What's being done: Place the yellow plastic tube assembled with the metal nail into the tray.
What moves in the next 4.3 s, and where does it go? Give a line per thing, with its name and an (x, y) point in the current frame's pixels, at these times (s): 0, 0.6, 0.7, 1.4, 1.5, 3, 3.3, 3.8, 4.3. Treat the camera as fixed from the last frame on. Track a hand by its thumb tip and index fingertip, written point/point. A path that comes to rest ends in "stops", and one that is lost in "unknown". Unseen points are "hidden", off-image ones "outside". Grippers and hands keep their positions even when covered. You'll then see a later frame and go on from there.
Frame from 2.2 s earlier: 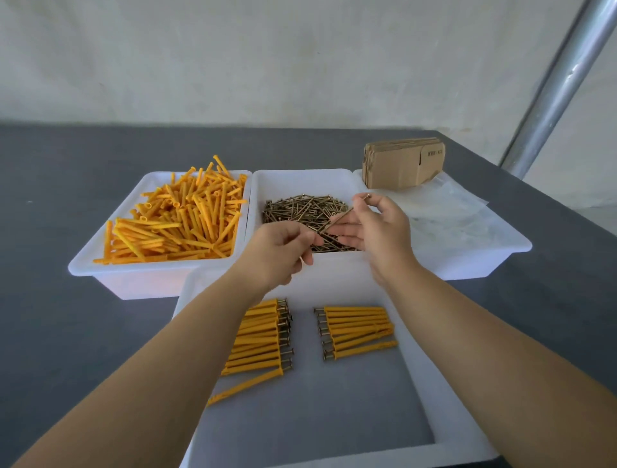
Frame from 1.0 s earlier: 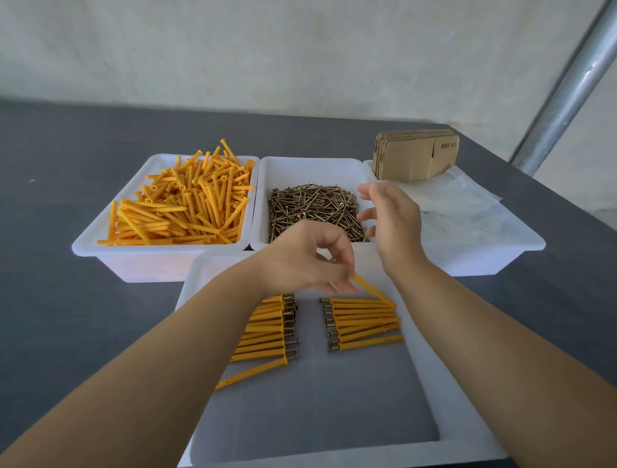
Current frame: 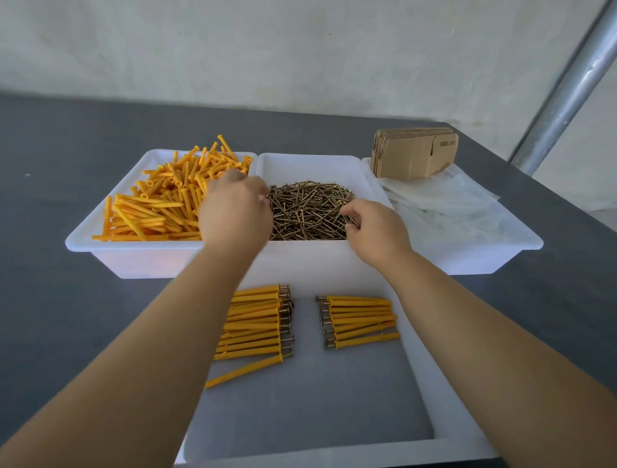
yellow plastic tube: hidden hidden hidden (295, 238) (296, 269) (368, 301) (368, 302) (358, 299) (358, 299)
metal nail: hidden hidden hidden (360, 171) (358, 192) hidden hidden (322, 298) (322, 298)
left hand: (256, 194)/(260, 186) (224, 223)/(230, 224) (219, 212)/(228, 206) (307, 208)/(327, 201) (323, 219)/(340, 232) (348, 285)/(353, 286) (346, 288)/(347, 292) (213, 220)/(213, 214) (218, 208)/(219, 198)
right hand: (352, 222)/(341, 206) (345, 235)/(340, 241) (338, 232)/(329, 234) (351, 196)/(347, 187) (344, 199)/(345, 195) (368, 184)/(340, 196) (360, 189)/(338, 200) (338, 225)/(336, 211) (332, 241)/(333, 238)

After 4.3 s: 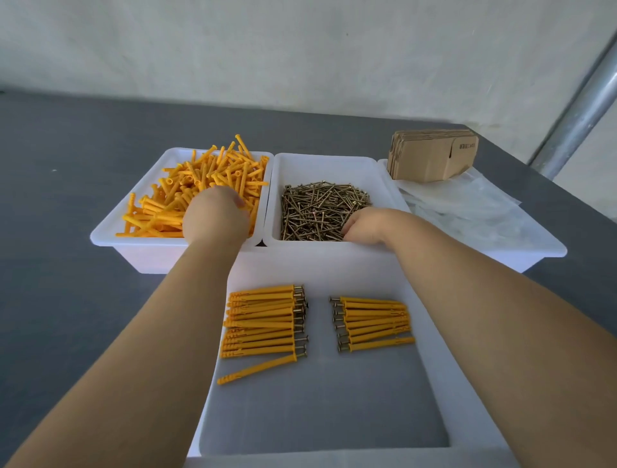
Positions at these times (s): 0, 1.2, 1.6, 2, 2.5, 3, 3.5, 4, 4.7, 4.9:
yellow plastic tube: hidden (335, 278) (342, 278) (377, 296) stops
metal nail: hidden (362, 211) (358, 239) (351, 256) (344, 277) (337, 295) stops
yellow plastic tube: hidden hidden hidden hidden hidden hidden hidden (290, 221) (323, 268) (330, 272)
left hand: (236, 206)/(237, 197) (351, 240)/(354, 243) (363, 252)/(360, 249) (360, 287)/(362, 286) (368, 263)/(366, 268) (243, 223)/(244, 215) (232, 196)/(243, 187) (281, 183)/(297, 174) (338, 233)/(351, 221) (348, 238)/(358, 221)
right hand: (347, 242)/(348, 239) (360, 209)/(371, 190) (395, 188)/(380, 198) (386, 196)/(374, 205) (380, 206)/(369, 212) (353, 229)/(349, 220) (349, 239)/(357, 251) (342, 220)/(342, 223) (366, 203)/(379, 161) (362, 209)/(366, 176)

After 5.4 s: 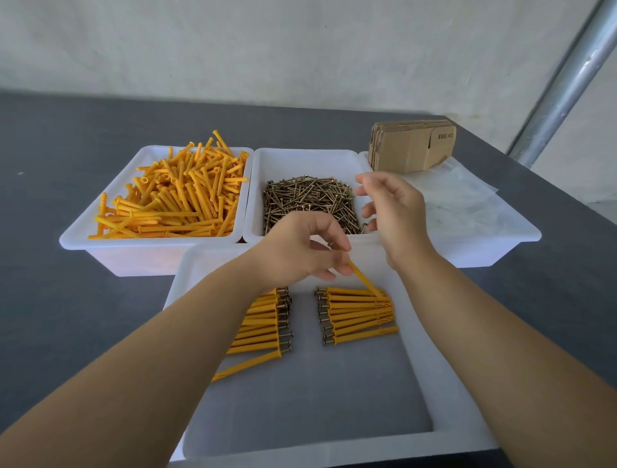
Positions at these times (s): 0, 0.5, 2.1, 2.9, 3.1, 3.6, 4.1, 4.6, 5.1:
yellow plastic tube: (362, 277) (367, 287) (355, 289) (355, 289) (355, 289) (355, 289) (355, 289) (355, 289) hidden
metal nail: (334, 248) hidden (319, 290) (319, 290) (319, 290) (319, 290) (319, 290) (319, 290) hidden
yellow plastic tube: hidden hidden hidden (296, 230) (311, 254) (316, 268) (316, 266) (321, 256) (361, 284)
metal nail: hidden hidden hidden hidden hidden (353, 233) (349, 203) (342, 217) hidden
left hand: (342, 259)/(343, 252) (329, 274)/(345, 277) (209, 214)/(221, 196) (303, 176)/(308, 175) (334, 217)/(331, 207) (341, 236)/(331, 216) (337, 232)/(329, 219) (341, 224)/(331, 197) (339, 269)/(344, 274)
right hand: (366, 177)/(354, 180) (361, 184)/(352, 187) (324, 233)/(330, 228) (361, 176)/(349, 169) (359, 179)/(350, 182) (322, 205)/(322, 204) (362, 177)/(349, 187) (330, 189)/(328, 198) (348, 182)/(338, 189)

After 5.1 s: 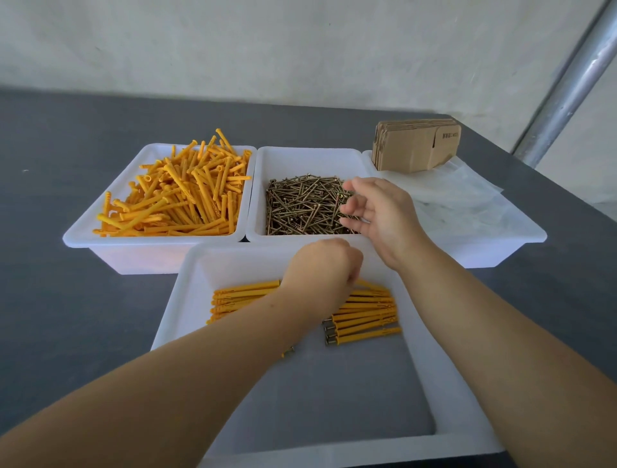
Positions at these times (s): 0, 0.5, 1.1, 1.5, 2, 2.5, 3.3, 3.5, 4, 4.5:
yellow plastic tube: hidden hidden hidden hidden (261, 172) (302, 202) (338, 238) (347, 247) (368, 268) (360, 283)
metal nail: hidden hidden hidden hidden (342, 192) (349, 213) (324, 216) (350, 227) hidden hidden
left hand: (342, 269)/(348, 274) (347, 229)/(337, 236) (228, 215)/(221, 221) (210, 211)/(225, 197) (267, 183)/(248, 131) (298, 202)/(275, 199) (318, 213)/(311, 231) (343, 231)/(335, 245) (353, 263)/(357, 257) (329, 279)/(338, 285)
right hand: (352, 181)/(342, 188) (350, 192)/(345, 197) (335, 232)/(331, 230) (353, 220)/(339, 221) (339, 190)/(347, 166) (341, 208)/(327, 178) (329, 217)/(325, 217) (339, 186)/(320, 192) (395, 168)/(372, 169) (377, 178)/(361, 177)

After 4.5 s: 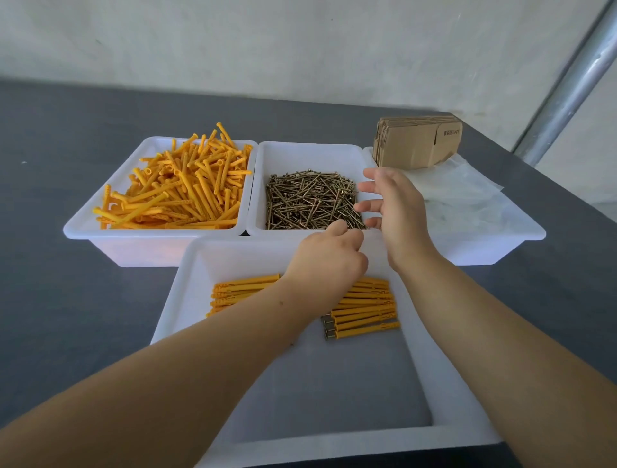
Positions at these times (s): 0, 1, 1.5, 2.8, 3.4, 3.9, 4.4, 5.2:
yellow plastic tube: hidden hidden (256, 173) (289, 233) (312, 247) (329, 256) (368, 283) (362, 281)
metal nail: hidden hidden hidden (334, 182) (343, 179) (332, 207) (329, 237) (326, 278)
left hand: (329, 274)/(338, 280) (231, 203)/(221, 216) (256, 173)/(252, 139) (303, 197)/(314, 191) (324, 216)/(321, 185) (332, 223)/(339, 196) (344, 266)/(353, 272) (238, 203)/(232, 200)
right hand: (378, 173)/(362, 172) (339, 223)/(338, 222) (352, 202)/(339, 185) (330, 190)/(355, 144) (332, 185)/(347, 145) (373, 155)/(357, 155) (376, 168)/(364, 166) (340, 206)/(333, 194)

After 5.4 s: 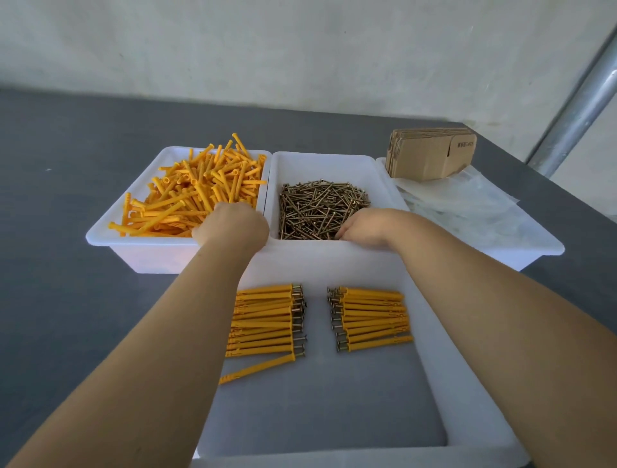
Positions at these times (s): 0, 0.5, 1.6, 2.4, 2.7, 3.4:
yellow plastic tube: hidden hidden (326, 260) (326, 264) (328, 267) (373, 286)
metal nail: hidden hidden (371, 196) (364, 199) (363, 200) (361, 248)
left hand: (248, 216)/(240, 225) (239, 198)/(236, 206) (342, 228)/(347, 220) (345, 232)/(343, 204) (346, 236)/(344, 206) (363, 263)/(366, 256)
right hand: (344, 238)/(340, 237) (356, 230)/(353, 229) (354, 206)/(356, 187) (358, 206)/(371, 157) (358, 209)/(370, 158) (398, 186)/(387, 173)

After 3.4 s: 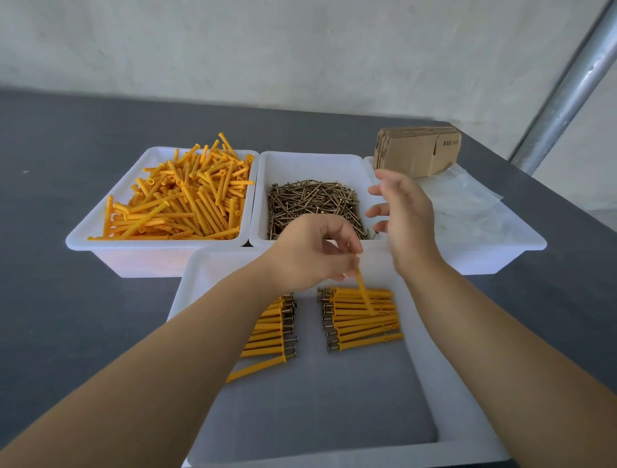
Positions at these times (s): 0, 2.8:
metal nail: (350, 247) (324, 289)
left hand: (352, 262)/(354, 254) (213, 159)/(211, 141)
right hand: (385, 185)/(374, 172) (331, 240)/(334, 231)

